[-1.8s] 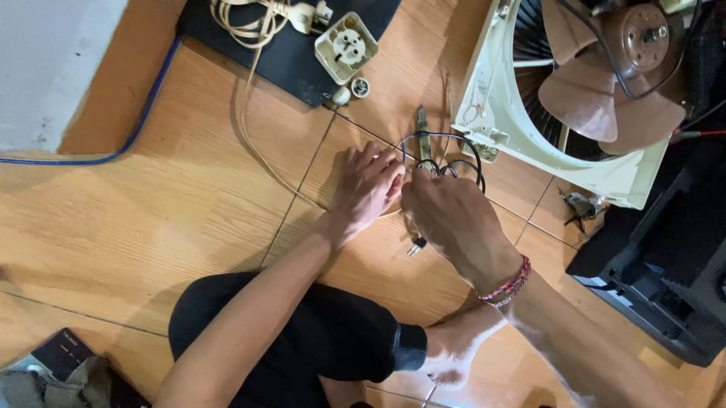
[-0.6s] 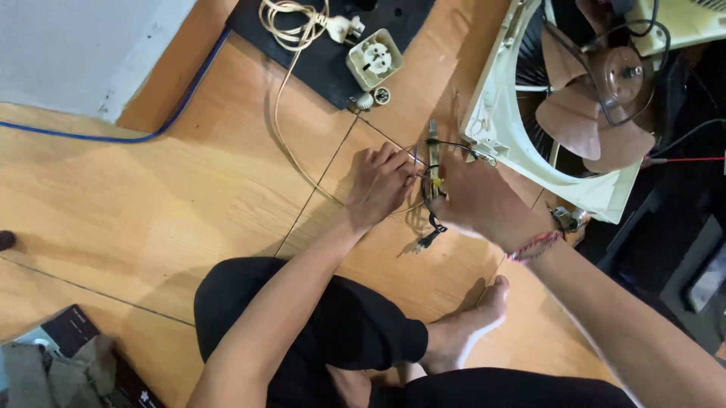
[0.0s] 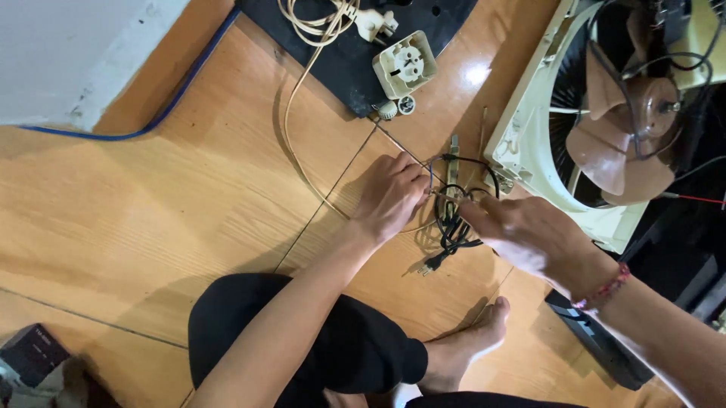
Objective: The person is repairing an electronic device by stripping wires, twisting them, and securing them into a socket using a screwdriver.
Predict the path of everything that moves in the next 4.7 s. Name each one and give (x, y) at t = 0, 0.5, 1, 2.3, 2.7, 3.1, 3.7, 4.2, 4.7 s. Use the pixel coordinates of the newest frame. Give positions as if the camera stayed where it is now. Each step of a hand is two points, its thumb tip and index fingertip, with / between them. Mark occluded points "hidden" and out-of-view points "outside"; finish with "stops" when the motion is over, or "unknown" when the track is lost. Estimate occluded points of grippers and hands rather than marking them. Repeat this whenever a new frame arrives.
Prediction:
yellow tester screwdriver: (455, 201) (471, 199) (458, 204) (458, 206) (459, 200) (467, 212) (457, 208) (462, 204) (463, 201)
black power cord with plug: (456, 215) (459, 212) (459, 201) (456, 211) stops
right hand: (493, 221)/(484, 217) (475, 212)/(484, 205) (486, 226)/(481, 219) (472, 218)/(479, 222) (466, 210)/(478, 213) (480, 226)/(483, 215) (494, 232)/(474, 226) (495, 222)/(480, 218) (466, 209)/(469, 201)

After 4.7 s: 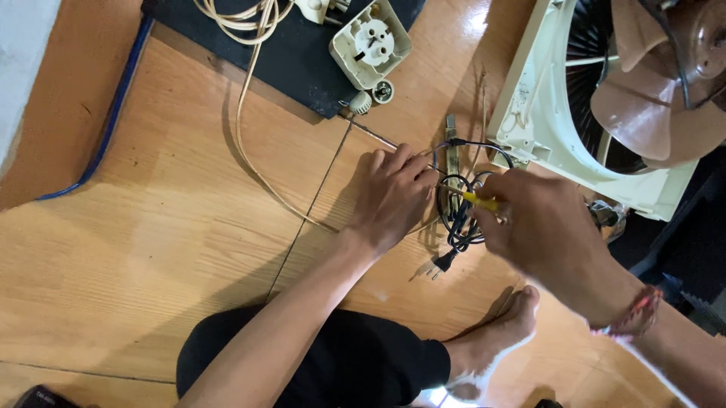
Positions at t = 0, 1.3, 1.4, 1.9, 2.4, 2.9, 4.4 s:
yellow tester screwdriver: (472, 198) (463, 200) (463, 200) (473, 201) (477, 220) (449, 211) (524, 233)
left hand: (432, 183)/(431, 179) (424, 183)/(427, 176) (423, 183)/(429, 178) (426, 180)/(431, 177) (419, 182)/(422, 176) (412, 188)/(421, 177) (429, 183)/(424, 177)
right hand: (476, 209)/(479, 198) (517, 234)/(493, 218) (508, 238)/(494, 221) (488, 216)/(492, 201) (484, 230)/(480, 206) (487, 222)/(485, 214) (497, 223)/(499, 190)

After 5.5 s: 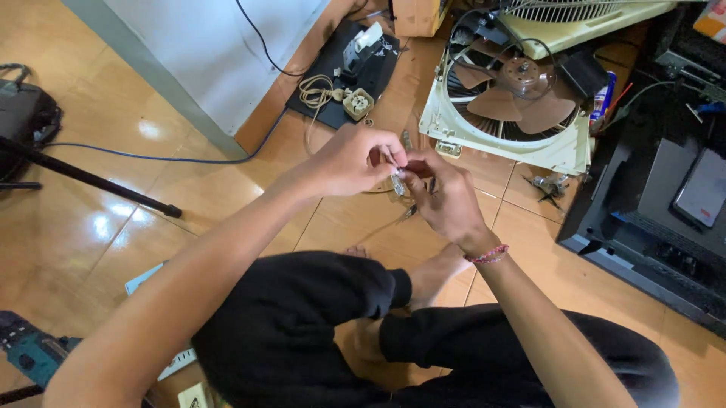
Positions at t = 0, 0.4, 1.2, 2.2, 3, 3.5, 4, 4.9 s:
black power cord with plug: (417, 190) (421, 163) (422, 158) (430, 162) (429, 164) (425, 163) (430, 163) (434, 163)
small brass socket terminal: (392, 162) (393, 153) (448, 217) (480, 227) (478, 232) (474, 236) (477, 236) (461, 235)
left hand: (389, 171)/(396, 169) (395, 158)/(393, 137) (451, 230)/(441, 207) (484, 238)/(472, 217) (482, 244)/(468, 220) (476, 248)/(467, 224) (478, 247)/(471, 226) (464, 246)/(452, 223)
right hand: (399, 174)/(397, 165) (402, 163)/(404, 155) (450, 238)/(465, 227) (472, 248)/(486, 239) (471, 249)/(484, 242) (467, 251)/(480, 243) (463, 253)/(479, 244) (458, 259)/(478, 259)

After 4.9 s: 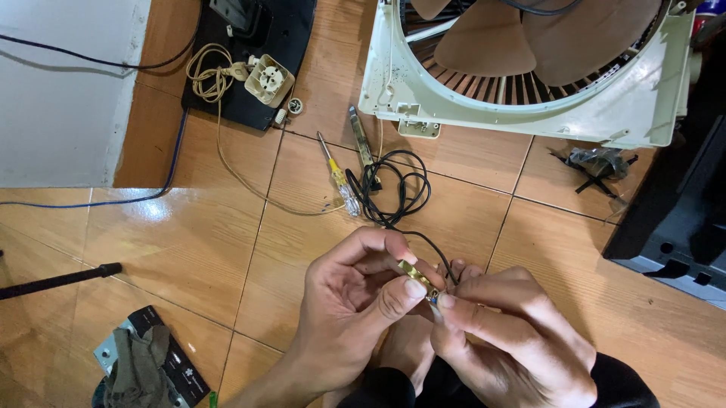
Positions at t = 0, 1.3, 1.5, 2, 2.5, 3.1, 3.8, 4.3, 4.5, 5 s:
small brass socket terminal: (417, 278) (422, 296) (417, 301) (415, 304) (418, 303) (412, 295) (414, 295) (429, 302) (433, 294) (402, 243)
left hand: (418, 294)/(408, 262) (432, 318)/(429, 282) (432, 318)/(419, 296) (430, 313)/(410, 298) (433, 312)/(415, 296) (423, 297)/(411, 289) (424, 300)/(411, 287) (433, 305)/(421, 309) (425, 293)/(421, 300) (412, 254)/(403, 237)
right hand: (434, 306)/(451, 310) (442, 311)/(461, 306) (441, 310)/(459, 304) (442, 306)/(458, 308) (439, 305)/(460, 300) (430, 291)/(444, 295) (431, 293)/(447, 297) (455, 282)/(453, 284) (439, 293)/(452, 284) (449, 253)/(464, 238)

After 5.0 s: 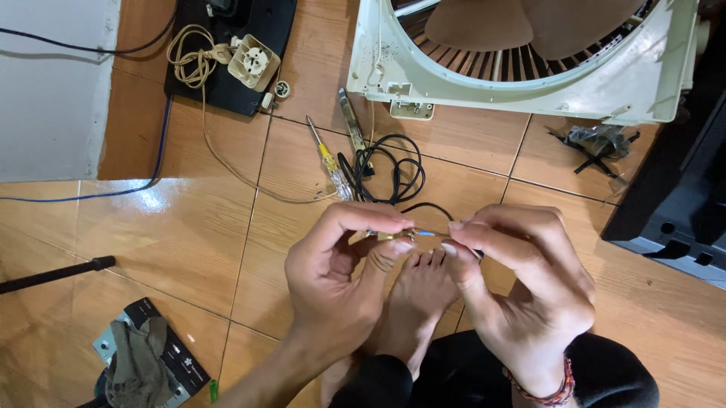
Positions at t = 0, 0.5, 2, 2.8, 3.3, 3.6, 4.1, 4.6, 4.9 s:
cream utility knife: (354, 129) (354, 129) (354, 129) (346, 121) (350, 89) (548, 158) (560, 239) outside outside
black power cord with plug: (388, 172) (387, 175) (374, 178) (354, 197) (339, 195) (362, 197) (407, 177) (401, 180) (418, 187)
small brass socket terminal: (395, 236) (402, 248) (370, 245) (311, 191) (308, 166) (357, 170) (420, 230) (465, 238) (501, 263)
left hand: (405, 247)/(396, 229) (407, 259)/(396, 248) (377, 251)/(368, 239) (311, 190)/(307, 186) (314, 165)/(309, 156) (361, 184)/(357, 163) (427, 248)/(420, 219) (474, 259)/(468, 231) (514, 280)/(509, 251)
right hand: (445, 245)/(459, 229) (433, 261)/(425, 248) (392, 264)/(394, 243) (342, 146)/(354, 118) (350, 100)/(343, 82) (544, 176)/(532, 128) (571, 290)/(617, 232) (684, 401)/outside outside

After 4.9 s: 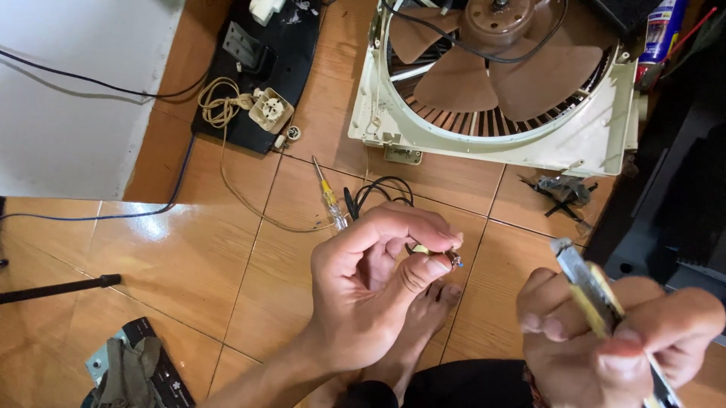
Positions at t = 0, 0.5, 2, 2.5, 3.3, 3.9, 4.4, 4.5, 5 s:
cream utility knife: (605, 314) (565, 326) (513, 338) (514, 339) (512, 343) (512, 340) (526, 340) (540, 349) (539, 344)
small brass socket terminal: (437, 253) (447, 263) (440, 265) (444, 270) (446, 275) (446, 275) (444, 281) (444, 285) (440, 289)
left hand: (446, 266)/(442, 244) (453, 274)/(450, 253) (447, 277)/(440, 257) (455, 282)/(443, 258) (451, 284)/(442, 264) (449, 282)/(443, 262) (445, 284)/(442, 269) (445, 288)/(442, 273) (447, 296)/(443, 277)
right hand: (621, 347)/(639, 338) (552, 373)/(567, 336) (483, 337)/(540, 305) (485, 335)/(511, 316) (486, 339)/(505, 330) (485, 331)/(534, 324) (496, 334)/(534, 311) (523, 324)/(487, 333) (512, 341)/(496, 317)

